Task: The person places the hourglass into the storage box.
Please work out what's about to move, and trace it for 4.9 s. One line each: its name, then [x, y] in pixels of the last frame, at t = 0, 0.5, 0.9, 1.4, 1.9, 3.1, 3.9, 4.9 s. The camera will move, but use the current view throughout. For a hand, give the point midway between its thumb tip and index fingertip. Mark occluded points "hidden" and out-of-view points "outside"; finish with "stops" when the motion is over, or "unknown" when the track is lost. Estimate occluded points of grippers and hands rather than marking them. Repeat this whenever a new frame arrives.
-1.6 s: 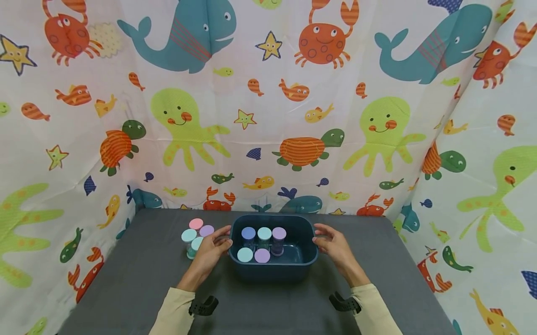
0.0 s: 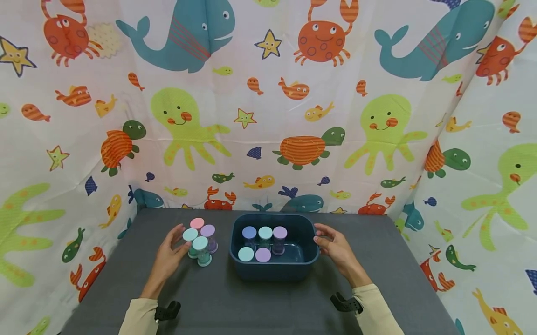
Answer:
light teal hourglass: [192, 241] [192, 241] [190, 246] [175, 241] [212, 218] [280, 253] stops
left hand: [190, 232] [195, 230] [192, 237] [176, 231] [215, 209] [284, 252] [283, 255] [219, 230]

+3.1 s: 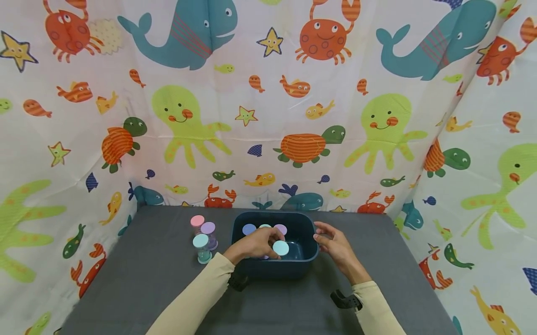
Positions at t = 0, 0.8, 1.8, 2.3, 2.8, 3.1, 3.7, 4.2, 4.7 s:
light teal hourglass: [202, 248] [202, 248] [202, 248] [203, 248] [201, 250] [193, 253] [205, 230] [252, 222] [290, 233]
left hand: [284, 250] [282, 253] [220, 227] [205, 236] [205, 241] [198, 242] [209, 221] [258, 214] [297, 226]

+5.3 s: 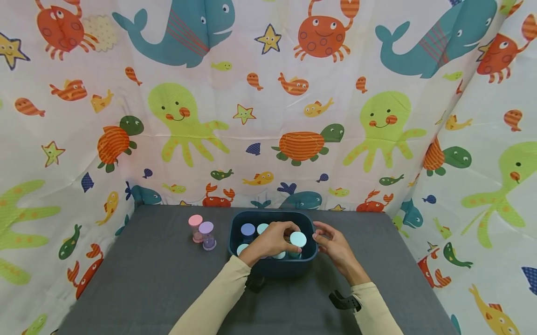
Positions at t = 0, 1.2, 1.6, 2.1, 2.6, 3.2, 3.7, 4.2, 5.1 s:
pink hourglass: [196, 228] [196, 228] [196, 228] [196, 228] [196, 228] [198, 228] [197, 229] [188, 226] [215, 204]
left hand: [303, 241] [297, 249] [277, 228] [222, 216] [193, 216] [197, 221] [199, 221] [191, 217] [218, 195]

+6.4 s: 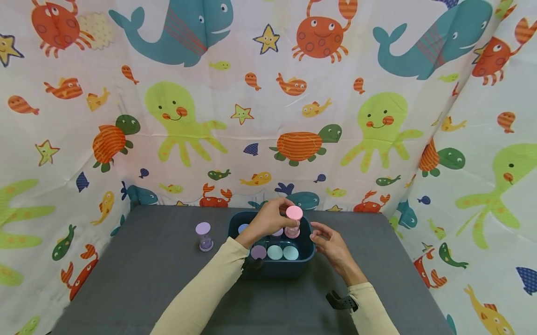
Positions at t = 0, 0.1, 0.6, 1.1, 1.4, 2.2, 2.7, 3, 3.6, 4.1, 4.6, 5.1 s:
pink hourglass: [293, 221] [293, 223] [292, 229] [292, 234] stops
purple hourglass: [205, 236] [205, 236] [205, 236] [205, 236] [205, 236] [205, 236] [205, 236] [205, 236] [205, 236] [205, 236] [205, 233] [207, 219]
left hand: [298, 215] [299, 216] [298, 225] [297, 231] [295, 233] [287, 221] [266, 216] [242, 214] [206, 220] [207, 227] [208, 222] [210, 208]

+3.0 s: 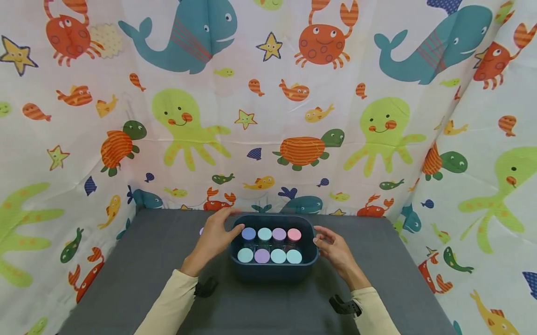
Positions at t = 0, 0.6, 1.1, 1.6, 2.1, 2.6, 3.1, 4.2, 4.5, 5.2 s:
purple hourglass: [202, 232] [202, 232] [210, 239] [209, 236] [212, 221] [242, 217] [271, 226] [287, 232] [288, 232] [288, 241]
left hand: [246, 218] [210, 223] [211, 230] [212, 225] [214, 211] [245, 207] [276, 215] [294, 223] [294, 223] [293, 237]

